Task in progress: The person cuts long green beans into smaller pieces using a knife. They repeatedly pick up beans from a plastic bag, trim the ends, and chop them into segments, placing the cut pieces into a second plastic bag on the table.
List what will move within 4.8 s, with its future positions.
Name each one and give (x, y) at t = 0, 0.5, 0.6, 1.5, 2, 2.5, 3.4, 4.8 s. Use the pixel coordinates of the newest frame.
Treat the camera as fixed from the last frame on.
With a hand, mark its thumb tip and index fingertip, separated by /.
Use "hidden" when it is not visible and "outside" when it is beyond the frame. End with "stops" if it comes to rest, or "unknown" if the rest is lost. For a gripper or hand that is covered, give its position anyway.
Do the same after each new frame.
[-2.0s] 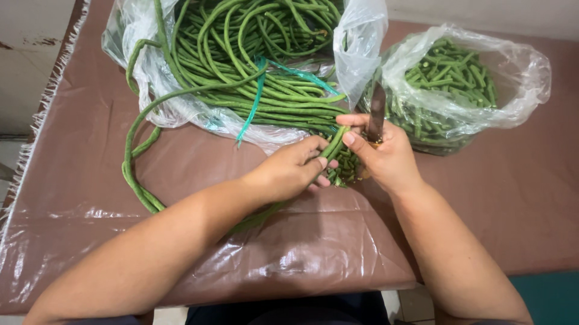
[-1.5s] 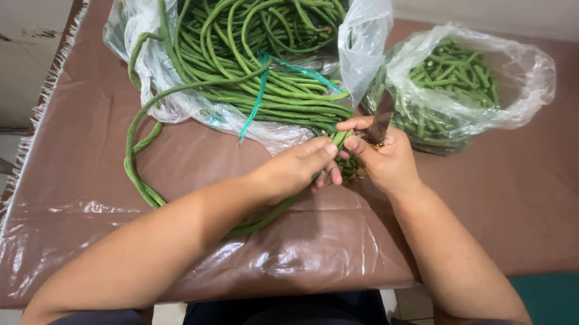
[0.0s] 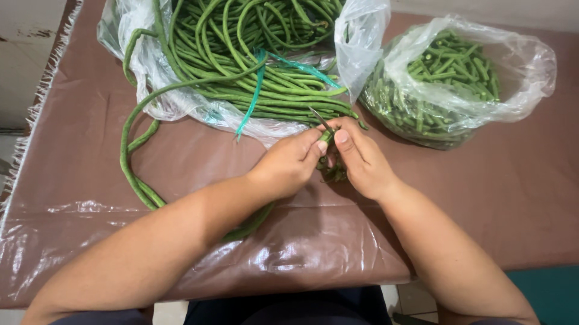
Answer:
knife with orange handle: (329, 129) (326, 129) (328, 128) (350, 128) (362, 119) (330, 133) (361, 130) (355, 122)
small bunch of long green beans: (325, 140) (328, 146) (329, 147) (327, 145) (323, 127) (324, 132) (345, 160) (328, 128)
left hand: (323, 146)/(326, 143) (331, 155)/(327, 154) (332, 155)/(327, 153) (331, 152)/(328, 145) (315, 140)/(316, 142) (319, 140)/(317, 140) (342, 169)/(337, 166) (321, 141)/(325, 134)
right hand: (341, 133)/(324, 131) (337, 132)/(332, 138) (339, 130)/(335, 142) (334, 140)/(331, 133) (373, 124)/(351, 101) (336, 142)/(325, 113) (348, 129)/(353, 125) (363, 126)/(347, 95)

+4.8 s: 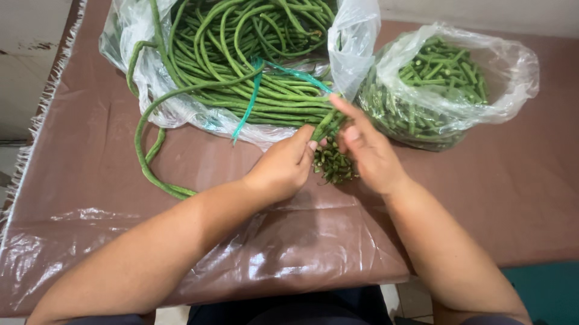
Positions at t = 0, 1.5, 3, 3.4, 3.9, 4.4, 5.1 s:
knife with orange handle: (346, 125) (424, 108) (333, 132) (330, 130) (326, 124) (465, 78) (372, 108)
small bunch of long green beans: (321, 131) (337, 149) (319, 134) (321, 135) (326, 143) (334, 155) (330, 143)
left hand: (314, 143)/(319, 137) (332, 162)/(337, 157) (315, 144)/(316, 143) (316, 147)/(317, 146) (325, 156)/(319, 153) (330, 165)/(325, 163) (318, 160)/(316, 151)
right hand: (354, 128)/(339, 99) (442, 75)/(439, 84) (339, 136)/(326, 107) (336, 135)/(324, 119) (337, 132)/(336, 132) (498, 58)/(477, 63) (347, 122)/(350, 121)

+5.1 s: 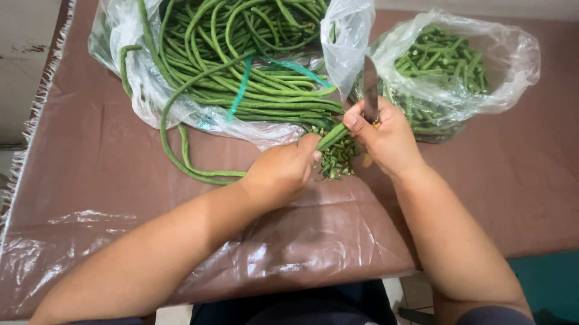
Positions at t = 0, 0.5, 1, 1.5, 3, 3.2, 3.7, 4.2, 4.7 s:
knife with orange handle: (370, 104) (327, 131) (326, 131) (327, 124) (321, 135) (315, 136) (467, 69) (332, 123) (375, 98)
small bunch of long green beans: (327, 140) (315, 130) (316, 133) (331, 158) (315, 132) (315, 136) (327, 151) (314, 150) (323, 129)
left hand: (316, 158)/(314, 148) (309, 139)/(308, 134) (312, 142)/(314, 134) (327, 165)/(323, 160) (311, 141)/(313, 138) (314, 144)/(314, 140) (326, 161)/(322, 159) (328, 150)/(310, 92) (313, 144)/(313, 145)
right hand: (345, 118)/(348, 118) (332, 137)/(320, 107) (333, 137)/(322, 118) (332, 127)/(334, 128) (328, 142)/(320, 115) (325, 139)/(324, 125) (502, 43)/(492, 37) (326, 141)/(320, 141) (380, 105)/(363, 85)

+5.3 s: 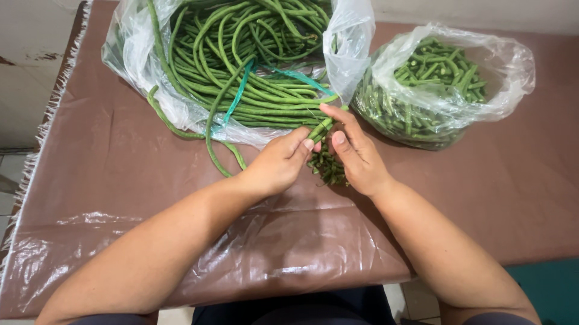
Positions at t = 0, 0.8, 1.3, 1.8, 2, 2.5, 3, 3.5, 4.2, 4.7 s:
knife with orange handle: (331, 131) (328, 132) (328, 123) (362, 115) (365, 120) (326, 135) (353, 126) (477, 77) (375, 106) (375, 115)
small bunch of long green beans: (317, 133) (319, 138) (333, 159) (326, 141) (319, 132) (318, 137) (339, 160) (329, 148) (330, 142) (320, 132)
left hand: (310, 143)/(314, 147) (314, 149)/(315, 149) (317, 162)/(327, 153) (315, 155)/(311, 150) (311, 147)/(310, 148) (313, 145)/(319, 154) (332, 166)/(332, 168) (326, 157)/(334, 153) (318, 160)/(311, 151) (312, 144)/(306, 139)
right hand: (336, 136)/(325, 108) (336, 139)/(327, 126) (340, 125)/(338, 129) (346, 122)/(349, 122) (366, 122)/(354, 114) (333, 141)/(321, 119) (344, 123)/(345, 121) (517, 52)/(466, 55) (355, 117)/(358, 120) (384, 113)/(362, 92)

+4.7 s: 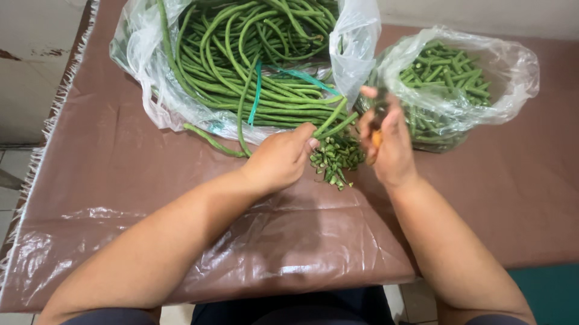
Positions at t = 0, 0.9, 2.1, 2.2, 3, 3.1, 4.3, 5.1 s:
knife with orange handle: (380, 116) (333, 134) (386, 108) (373, 117) (339, 137) (340, 138) (466, 74) (365, 120)
small bunch of long green beans: (324, 132) (322, 135) (325, 131) (322, 130) (322, 133) (322, 133) (338, 154) (331, 149)
left hand: (316, 143)/(310, 139) (318, 144)/(314, 142) (319, 148)/(309, 146) (317, 143)/(310, 143) (314, 147)/(317, 157) (311, 147)/(316, 158) (333, 167)/(325, 167) (326, 163)/(323, 153)
right hand: (389, 113)/(367, 92) (343, 136)/(335, 119) (398, 108)/(372, 104) (384, 118)/(365, 102) (346, 143)/(334, 113) (343, 142)/(333, 112) (501, 61)/(467, 61) (347, 131)/(349, 132)

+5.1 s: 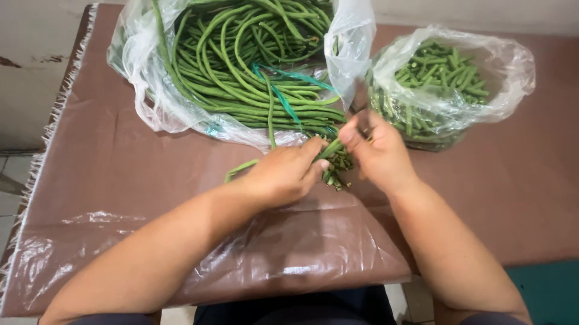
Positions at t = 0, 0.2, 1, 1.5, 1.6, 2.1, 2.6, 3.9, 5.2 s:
knife with orange handle: (363, 120) (373, 112) (331, 132) (332, 132) (332, 131) (343, 131) (375, 118) (321, 137) (377, 120)
small bunch of long green beans: (329, 150) (331, 144) (320, 137) (325, 144) (326, 146) (324, 149) (320, 133) (318, 141) (324, 142)
left hand: (324, 164)/(322, 154) (319, 156)/(319, 152) (313, 144)/(316, 154) (320, 154)/(321, 157) (322, 154)/(321, 156) (325, 160)/(319, 153) (316, 145)/(316, 135) (319, 149)/(314, 139) (314, 159)/(320, 130)
right hand: (344, 131)/(347, 133) (363, 118)/(357, 113) (338, 140)/(324, 121) (341, 137)/(334, 135) (342, 135)/(336, 135) (331, 141)/(333, 142) (388, 120)/(360, 114) (328, 140)/(331, 132) (353, 128)/(360, 125)

